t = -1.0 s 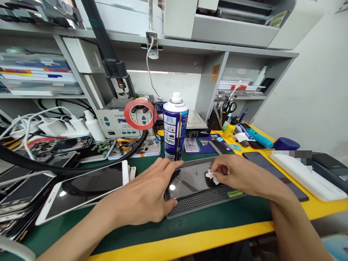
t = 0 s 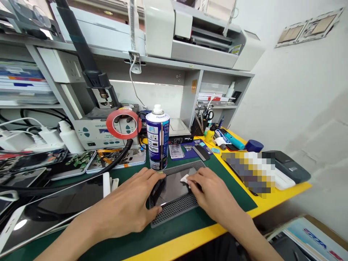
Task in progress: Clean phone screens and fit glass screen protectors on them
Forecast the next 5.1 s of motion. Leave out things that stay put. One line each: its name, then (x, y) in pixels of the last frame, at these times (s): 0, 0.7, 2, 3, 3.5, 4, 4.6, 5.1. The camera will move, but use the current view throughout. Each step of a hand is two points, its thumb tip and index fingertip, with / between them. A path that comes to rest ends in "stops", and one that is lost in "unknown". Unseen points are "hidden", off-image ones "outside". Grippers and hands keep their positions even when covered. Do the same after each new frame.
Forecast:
small white cleaning wipe: (185, 179) (190, 167) (193, 175) (197, 179) (188, 189) (170, 199) (174, 195) (152, 204)
left hand: (160, 206)/(168, 177) (159, 208)/(167, 177) (161, 208)/(167, 185) (160, 205)/(167, 184) (162, 210)/(168, 185) (163, 210)/(169, 185) (153, 216)/(167, 185) (149, 215)/(166, 192)
right hand: (191, 181)/(186, 183) (196, 166)/(196, 171) (201, 174)/(192, 176) (205, 178)/(196, 180) (195, 194)/(186, 191) (182, 205)/(172, 203) (186, 203)/(175, 197) (165, 214)/(157, 213)

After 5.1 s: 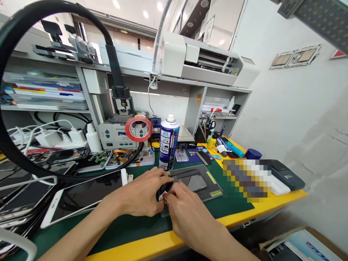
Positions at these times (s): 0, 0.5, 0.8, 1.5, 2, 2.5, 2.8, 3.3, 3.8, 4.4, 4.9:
small white cleaning wipe: (162, 196) (167, 189) (170, 185) (175, 177) (194, 170) (199, 179) (203, 187) (172, 194) (197, 177) (188, 173) (192, 175)
left hand: (162, 202)/(174, 186) (161, 202)/(168, 191) (169, 200)/(171, 186) (172, 199)/(175, 172) (172, 199)/(174, 174) (172, 199)/(173, 175) (172, 199)/(172, 176) (172, 199)/(175, 177) (171, 198)/(174, 175) (167, 199)/(176, 176) (166, 200)/(178, 174)
right hand: (174, 205)/(166, 205) (170, 192)/(164, 191) (170, 186)/(165, 183) (186, 179)/(181, 180) (200, 170)/(198, 175) (206, 177)/(198, 179) (210, 186)/(202, 189) (178, 198)/(176, 203) (202, 180)/(200, 183) (192, 173)/(192, 175) (195, 175)/(195, 177)

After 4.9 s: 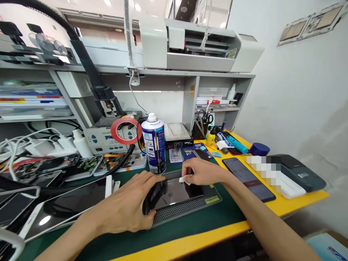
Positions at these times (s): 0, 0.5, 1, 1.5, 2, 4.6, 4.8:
small white cleaning wipe: (183, 180) (172, 181) hidden hidden hidden (187, 171) (185, 173)
left hand: (150, 211)/(166, 180) (151, 213)/(164, 179) (150, 215)/(163, 173) (146, 221)/(162, 169) (148, 220)/(161, 175) unknown
right hand: (186, 180)/(186, 181) (174, 180)/(174, 184) (159, 185)/(158, 190) (148, 196)/(144, 198) (151, 211)/(150, 222) (193, 171)/(190, 174) (190, 173)/(188, 177)

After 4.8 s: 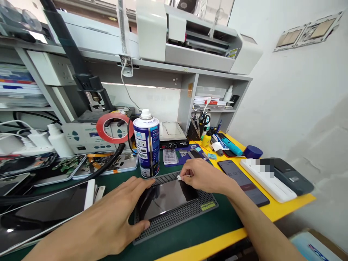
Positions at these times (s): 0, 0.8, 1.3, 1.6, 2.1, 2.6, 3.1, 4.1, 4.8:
small white cleaning wipe: (180, 177) (169, 187) (182, 150) (176, 134) (146, 112) (147, 116) stops
left hand: (145, 219)/(154, 181) (145, 219)/(156, 181) (147, 206)/(153, 184) (127, 147)/(128, 134) (145, 121)/(146, 112) (145, 120)/(146, 110) (145, 121)/(148, 111) stops
right hand: (186, 177)/(184, 181) (175, 186)/(172, 190) (185, 149)/(183, 151) (176, 130)/(173, 132) (151, 107)/(146, 111) (151, 111)/(145, 114) (152, 110)/(148, 113) stops

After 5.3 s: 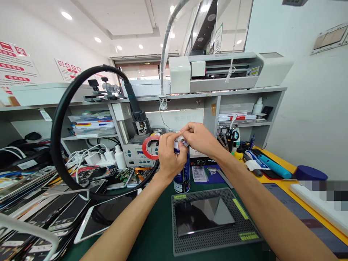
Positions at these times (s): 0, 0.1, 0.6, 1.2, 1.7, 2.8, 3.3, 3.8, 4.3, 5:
small white cleaning wipe: (182, 139) (182, 139) (181, 139) (181, 138) (208, 187) hidden hidden (231, 236) (223, 191) hidden
left hand: (180, 142)/(182, 136) (180, 142)/(182, 136) (180, 142)/(182, 136) (180, 142)/(182, 136) (179, 147)/(177, 135) (182, 229)/(184, 217) (182, 231)/(187, 199) (184, 231)/(188, 197) (184, 231)/(189, 199) (182, 223)/(192, 198)
right hand: (184, 134)/(182, 136) (184, 134)/(182, 136) (184, 135)/(182, 136) (184, 134)/(182, 136) (212, 186)/(210, 190) (184, 222)/(184, 226) (206, 234)/(207, 235) (240, 229)/(236, 231) (225, 187)/(226, 189) (220, 204)/(215, 203)

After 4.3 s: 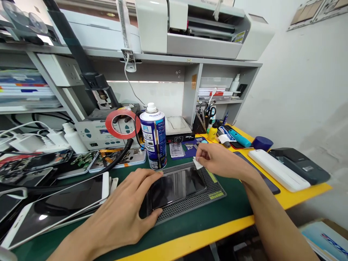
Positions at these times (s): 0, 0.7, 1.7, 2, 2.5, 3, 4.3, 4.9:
small white cleaning wipe: (197, 163) hidden (201, 156) stops
clear glass screen protector: hidden (177, 186) (164, 185) (164, 186) (164, 189) (165, 189) (164, 183) (184, 174)
left hand: (158, 206)/(164, 175) (155, 200)/(165, 174) (149, 183)/(153, 191) (150, 183)/(151, 197) (153, 186)/(156, 195) (154, 186)/(157, 195) (159, 187)/(161, 199) (153, 190)/(156, 184)
right hand: (200, 160)/(200, 161) (195, 176)/(190, 176) (172, 193)/(166, 192) (173, 198)/(166, 196) (172, 207)/(161, 196) (171, 210)/(168, 195) (164, 222)/(175, 164) (222, 190)/(214, 154)

